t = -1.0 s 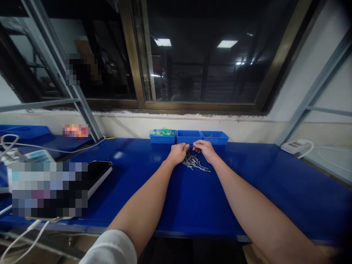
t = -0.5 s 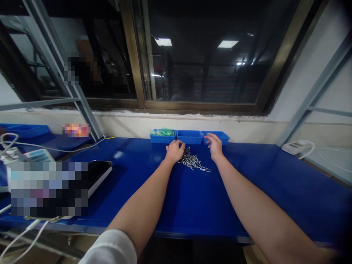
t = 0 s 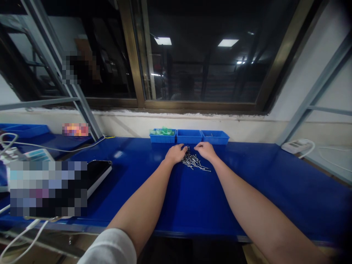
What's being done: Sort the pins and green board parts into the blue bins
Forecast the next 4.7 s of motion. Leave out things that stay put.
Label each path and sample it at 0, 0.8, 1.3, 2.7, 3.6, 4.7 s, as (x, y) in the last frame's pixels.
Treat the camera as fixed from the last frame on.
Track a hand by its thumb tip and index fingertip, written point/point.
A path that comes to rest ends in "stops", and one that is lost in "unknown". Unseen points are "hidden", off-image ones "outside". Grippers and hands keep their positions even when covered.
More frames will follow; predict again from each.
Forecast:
silver metal pin: hidden hidden hidden (191, 146) (201, 140) hidden
left hand: (187, 147)/(184, 145) (184, 151)/(188, 149) (185, 151)/(188, 151) (190, 145)/(189, 150) (184, 145)/(184, 146) (190, 149)/(190, 145)
right hand: (195, 148)/(195, 149) (189, 151)/(188, 151) (192, 152)/(191, 152) (192, 142)/(192, 146) (203, 138)/(200, 140) (192, 148)/(190, 150)

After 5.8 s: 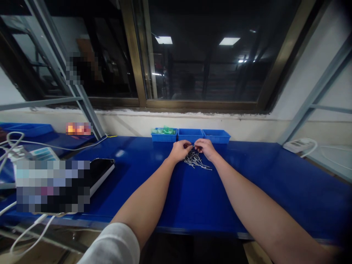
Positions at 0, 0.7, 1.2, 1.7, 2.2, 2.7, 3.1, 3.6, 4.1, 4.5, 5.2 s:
left hand: (191, 146)/(191, 145) (185, 145)/(187, 143) (186, 148)/(187, 146) (189, 151)/(189, 151) (189, 152)/(191, 152) (190, 147)/(191, 146) (191, 146)/(192, 146) (190, 146)/(192, 146) (184, 143)/(184, 140) (182, 145)/(184, 143) (188, 150)/(187, 149)
right hand: (195, 144)/(195, 146) (200, 135)/(196, 134) (193, 144)/(192, 145) (192, 151)/(191, 152) (192, 152)/(190, 152) (193, 145)/(192, 149) (193, 143)/(193, 146) (194, 143)/(194, 144) (195, 141)/(194, 145) (203, 134)/(199, 141) (191, 149)/(190, 149)

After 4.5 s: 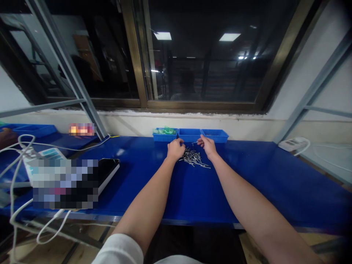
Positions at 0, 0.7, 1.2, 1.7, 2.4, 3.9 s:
left hand: (182, 145)/(184, 142) (188, 149)/(187, 148) (188, 149)/(188, 150) (189, 150)/(188, 151) (189, 146)/(190, 142) (185, 144)/(185, 143)
right hand: (202, 135)/(199, 140) (191, 149)/(190, 148) (191, 148)/(190, 147) (196, 148)/(195, 148) (193, 144)/(192, 147) (212, 132)/(210, 131)

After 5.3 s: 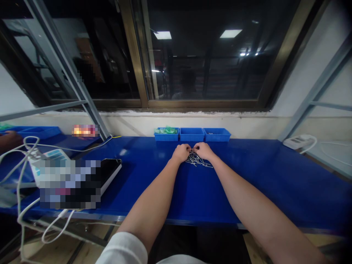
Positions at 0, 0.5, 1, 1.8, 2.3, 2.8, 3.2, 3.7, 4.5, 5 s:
left hand: (189, 149)/(191, 150) (189, 149)/(191, 150) (191, 150)/(192, 150) (191, 143)/(193, 143) (190, 142)/(190, 140) (182, 144)/(185, 141) (187, 148)/(188, 148) (189, 149)/(188, 149) (195, 148)/(195, 147) (193, 145)/(194, 146)
right hand: (193, 150)/(193, 150) (193, 150)/(192, 151) (193, 148)/(192, 149) (197, 139)/(199, 147) (199, 138)/(199, 141) (206, 138)/(209, 131) (196, 147)/(195, 146) (196, 150)/(195, 149) (195, 142)/(196, 148) (194, 140)/(196, 148)

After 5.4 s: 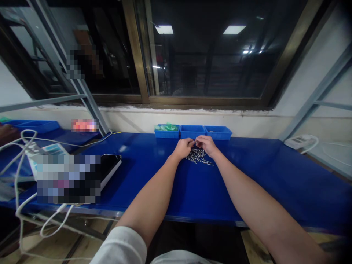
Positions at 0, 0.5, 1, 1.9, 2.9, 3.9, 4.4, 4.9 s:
silver metal pin: (195, 142) (204, 130) (205, 131) hidden hidden hidden hidden hidden
left hand: (194, 142)/(196, 145) (186, 139)/(188, 137) (186, 141)/(188, 139) (191, 146)/(191, 148) (193, 143)/(194, 141) (189, 142)/(189, 139) (184, 142)/(184, 139) (193, 147)/(191, 144)
right hand: (197, 138)/(196, 142) (202, 131)/(198, 137) (205, 133)/(201, 138) (195, 150)/(194, 150) (196, 139)/(197, 146) (201, 134)/(201, 142) (207, 132)/(210, 128) (195, 150)/(194, 148)

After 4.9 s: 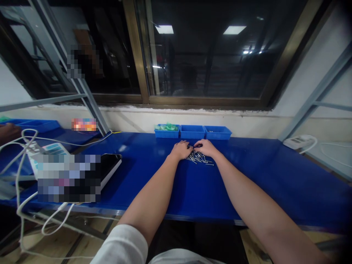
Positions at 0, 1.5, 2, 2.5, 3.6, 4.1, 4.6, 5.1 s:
left hand: (192, 147)/(190, 144) (190, 143)/(191, 145) (190, 143)/(191, 142) (186, 143)/(188, 142) (191, 147)/(192, 149) (191, 147)/(192, 149) (191, 146)/(192, 150) (192, 143)/(192, 146)
right hand: (195, 150)/(194, 148) (198, 135)/(195, 141) (200, 134)/(199, 142) (208, 133)/(212, 126) (195, 145)/(193, 146) (195, 149)/(193, 147) (195, 146)/(194, 146) (195, 140)/(196, 142)

